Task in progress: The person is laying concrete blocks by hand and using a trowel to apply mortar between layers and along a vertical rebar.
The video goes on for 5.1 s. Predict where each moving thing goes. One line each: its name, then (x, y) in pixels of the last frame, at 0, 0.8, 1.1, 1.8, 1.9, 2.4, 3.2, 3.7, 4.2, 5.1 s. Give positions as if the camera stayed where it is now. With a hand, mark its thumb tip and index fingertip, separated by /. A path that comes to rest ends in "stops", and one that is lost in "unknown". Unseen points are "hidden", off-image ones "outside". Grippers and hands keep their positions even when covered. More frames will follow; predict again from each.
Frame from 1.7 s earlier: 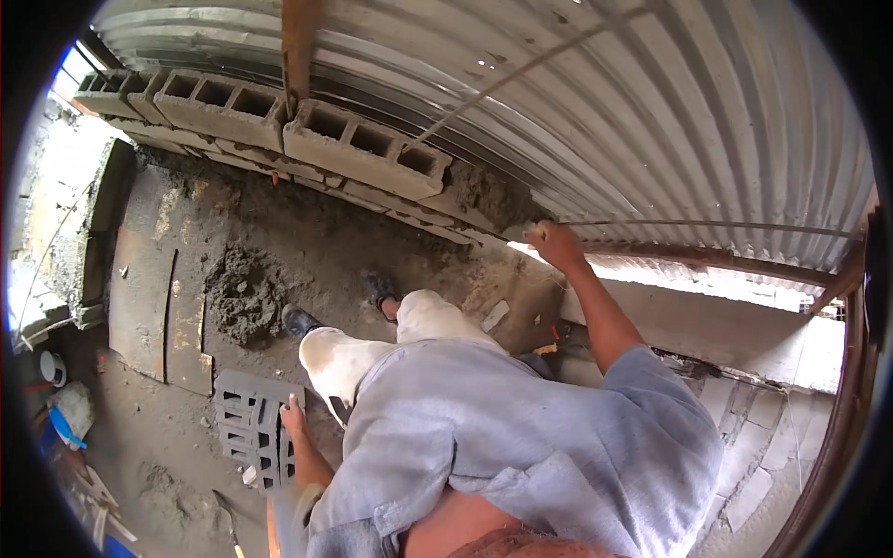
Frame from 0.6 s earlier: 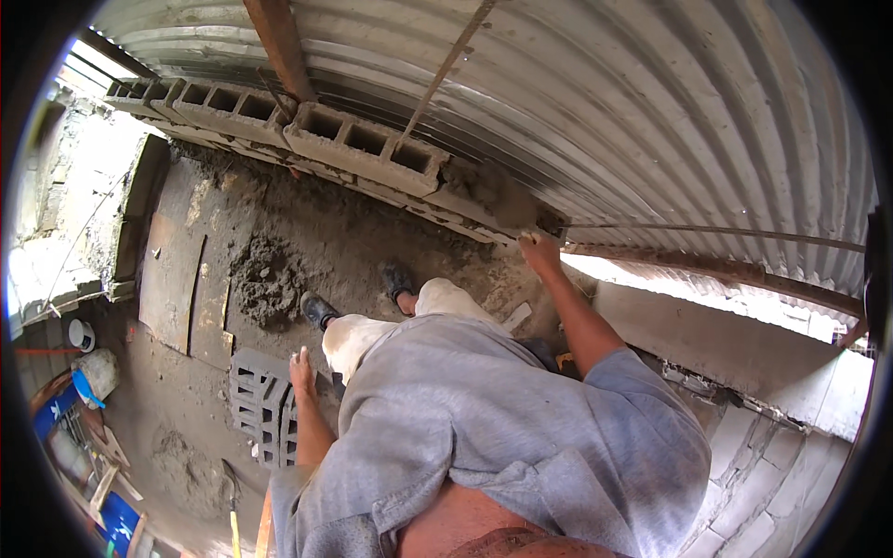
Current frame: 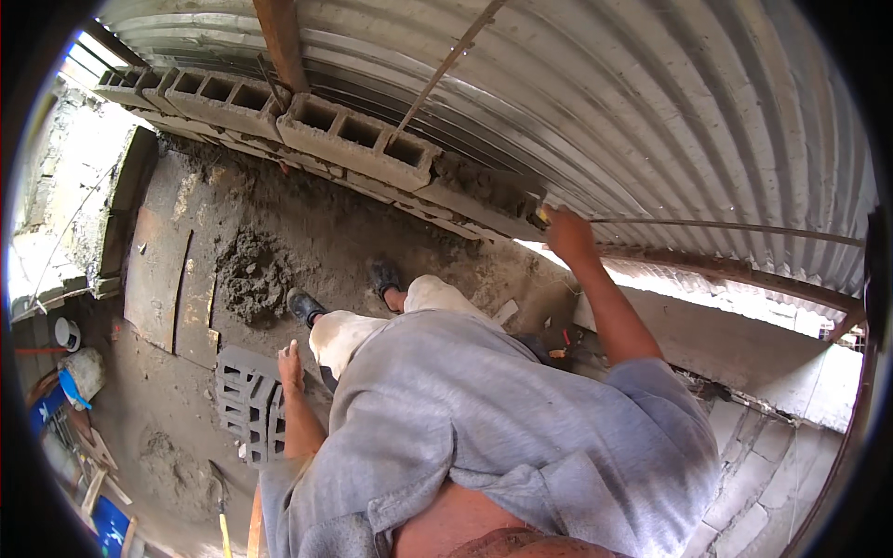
steel trowel with yellow handle: (522, 199) (520, 188) (490, 198) (488, 192) (509, 183) (516, 171) (323, 244) (304, 257) (278, 294) (492, 200)
left hand: (295, 336)/(293, 341) (297, 330)/(298, 334) (299, 333)/(300, 337) (303, 332)/(302, 333) (302, 329)/(302, 331) (297, 328)/(299, 332) (321, 330)/(297, 337) (305, 357)/(286, 364) (305, 339)/(287, 353) (282, 359)/(280, 366)
right hand: (549, 224)/(544, 202) (558, 224)/(552, 205) (526, 231)/(527, 215) (528, 205)/(524, 200) (544, 203)/(540, 199) (550, 191)/(546, 186) (353, 243)/(361, 232) (319, 261)/(321, 254) (288, 296)/(293, 289) (501, 211)/(515, 211)

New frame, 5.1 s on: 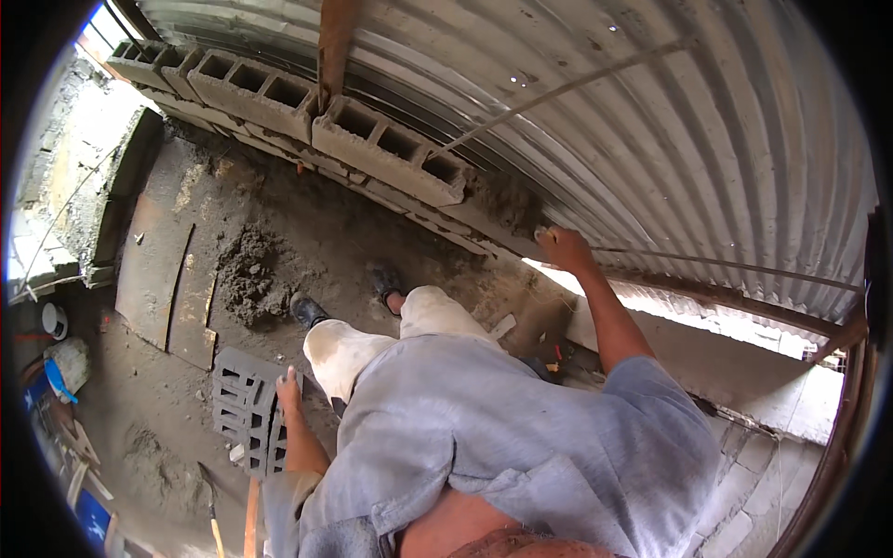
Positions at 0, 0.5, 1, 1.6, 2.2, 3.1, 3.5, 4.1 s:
steel trowel with yellow handle: (525, 223) (527, 200) (537, 194) (528, 186) (567, 192) (500, 181) (538, 186) (561, 210)
left hand: (290, 362)/(285, 368) (367, 257)/(347, 248) (479, 206)/(481, 185) (476, 219)/(466, 200) (495, 209)/(473, 196) (450, 170)/(428, 160) (459, 192)/(447, 174) (481, 201)/(474, 182)
right hand: (533, 235)/(544, 235) (546, 220)/(549, 200) (575, 226)/(564, 207) (575, 206)/(559, 193) (599, 227)/(595, 211) (520, 220)/(520, 198) (572, 218)/(563, 195) (577, 250)/(579, 236)

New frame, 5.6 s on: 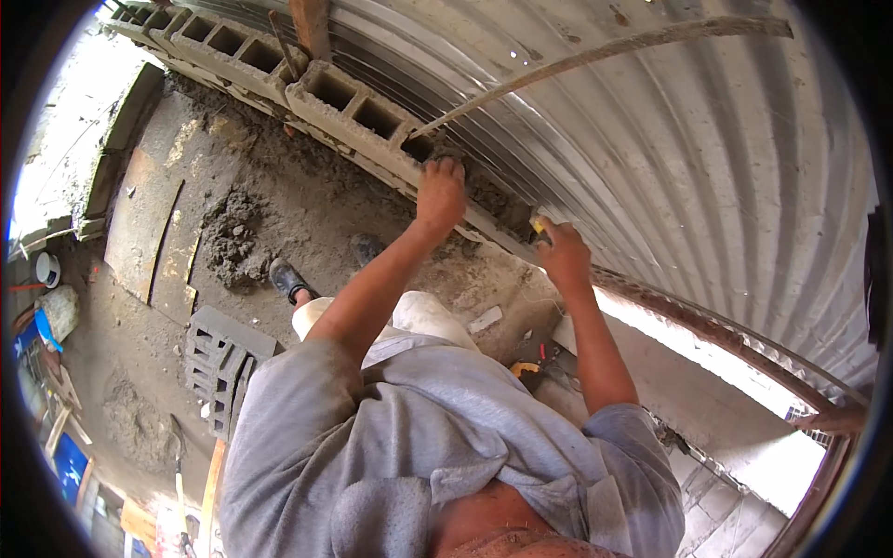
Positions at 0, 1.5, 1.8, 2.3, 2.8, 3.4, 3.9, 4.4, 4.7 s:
steel trowel with yellow handle: (513, 208) (484, 167) (494, 193) (295, 216) (266, 225) (246, 253) (371, 270) (492, 240) (488, 180)
long steel rebar rod: (565, 64) (576, 78) (573, 86) (580, 97) (580, 97) (580, 97) (580, 97) (580, 97) (476, 33)
left hand: (456, 186)/(456, 171) (523, 98)/(524, 74) (396, 120)/(372, 77) (285, 292)/(280, 281) (298, 295)/(295, 285) (318, 311)/(323, 305) (162, 267)/(166, 248) outside (704, 69)/(649, 37)
right hand: (543, 239)/(545, 214) (539, 186)/(528, 178) (551, 211)/(544, 190) (322, 217)/(329, 207) (277, 225)/(280, 218) (263, 253)/(269, 246) (393, 303)/(411, 295) (506, 268)/(518, 266) (503, 204)/(515, 205)

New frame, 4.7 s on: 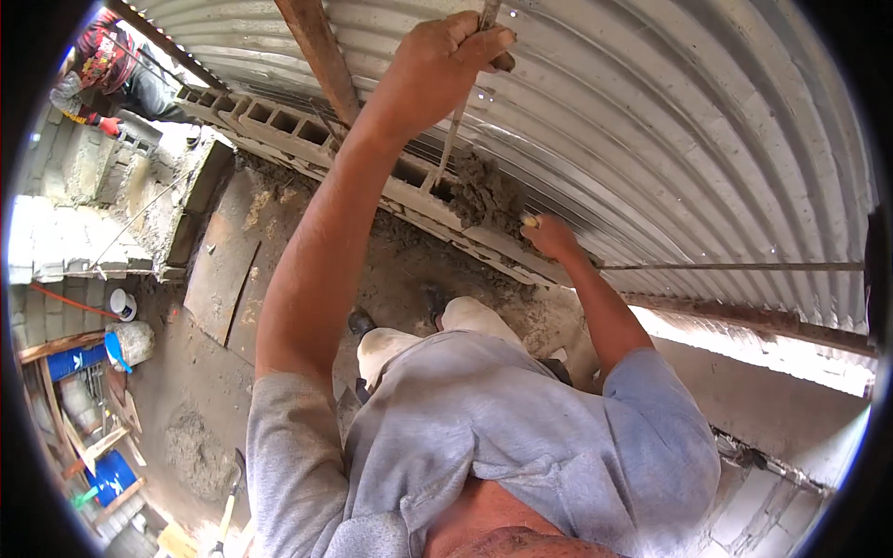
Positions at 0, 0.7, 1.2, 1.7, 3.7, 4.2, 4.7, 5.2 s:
steel trowel with yellow handle: (508, 209) (474, 184) (482, 178) (481, 162) (471, 159) (522, 202) (496, 222) (465, 244)
long steel rebar rod: (465, 91) (454, 101) (448, 95) (456, 99) (482, 99) (538, 90) (548, 71) (496, 91)
left hand: (515, 42)/(502, 44) (509, 44)/(497, 57) (498, 43)/(489, 54) (489, 41)/(481, 62) (493, 48)/(485, 59) (545, 51)/(533, 41) (515, 46)/(515, 41) (494, 49)/(491, 53)
right hand: (524, 227)/(537, 228) (503, 207)/(501, 188) (507, 217)/(510, 197) (503, 203)/(510, 187) (507, 169)/(501, 159) (550, 218)/(546, 203) (492, 243)/(490, 234) (458, 237)/(461, 248)

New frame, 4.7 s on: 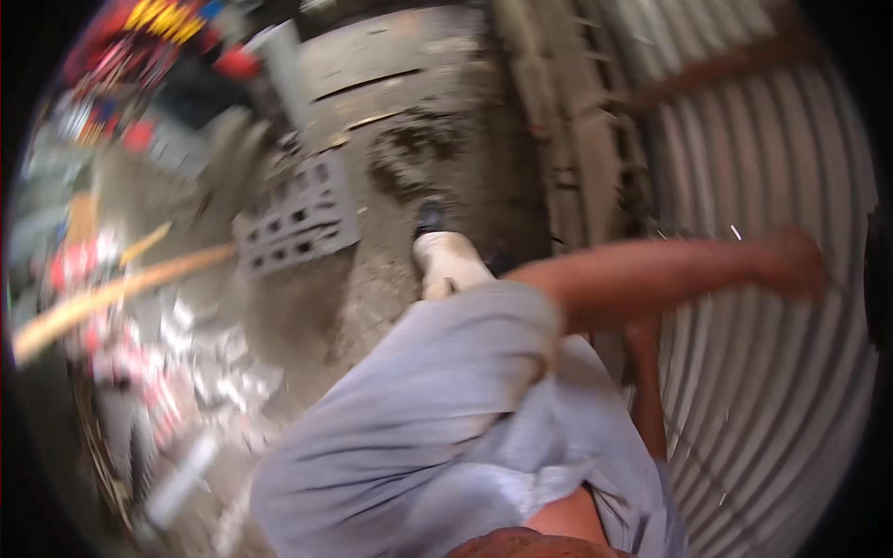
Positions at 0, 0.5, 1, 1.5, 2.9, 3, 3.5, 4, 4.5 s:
steel trowel with yellow handle: (635, 290) (611, 282) (631, 315) (650, 313) (667, 253) (664, 246) (639, 284) (623, 294) (657, 270)
long steel rebar rod: (760, 262) (760, 250) (747, 263) (753, 252) (758, 244) (760, 244) (753, 246) stops
right hand: (625, 304)/(626, 294) (615, 273)/(604, 280) (634, 329)/(631, 330) (637, 356)/(641, 346) (658, 296)/(672, 277) (662, 289)/(671, 267) (636, 334)/(642, 324) (628, 322)/(620, 329) (629, 307)/(627, 310)

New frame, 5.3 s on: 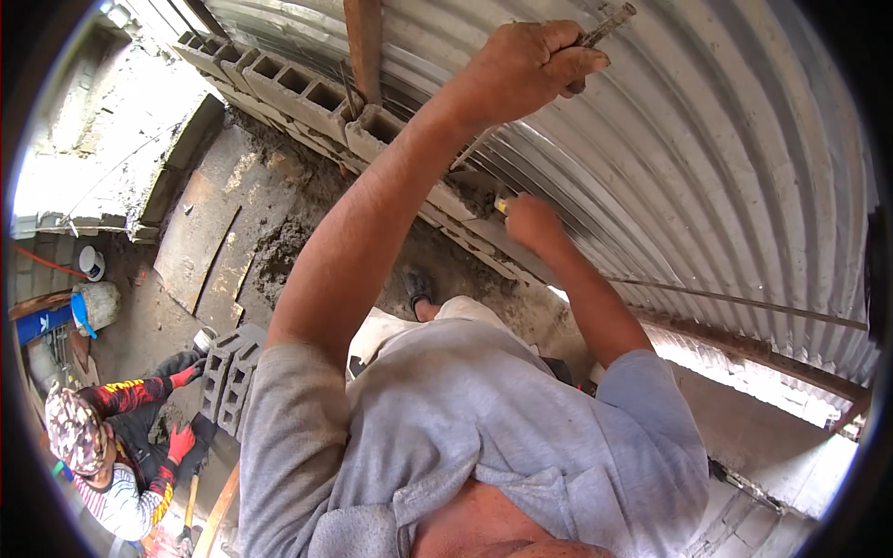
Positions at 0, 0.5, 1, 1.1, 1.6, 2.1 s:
steel trowel with yellow handle: (483, 194) (520, 194) (475, 154) (466, 143) (553, 198) (471, 266)
long steel rebar rod: (527, 95) (540, 110) stops
left hand: (605, 60)/(581, 69) (522, 87)/(507, 57) (454, 162)/(449, 161) (431, 157)/(423, 152) (314, 343)/(303, 345) (344, 323)/(316, 319)
right hand: (516, 218)/(517, 206) (548, 234)/(553, 222) (522, 180)/(520, 169) (525, 174)/(522, 165) (586, 211)/(583, 212) (479, 273)/(479, 268)

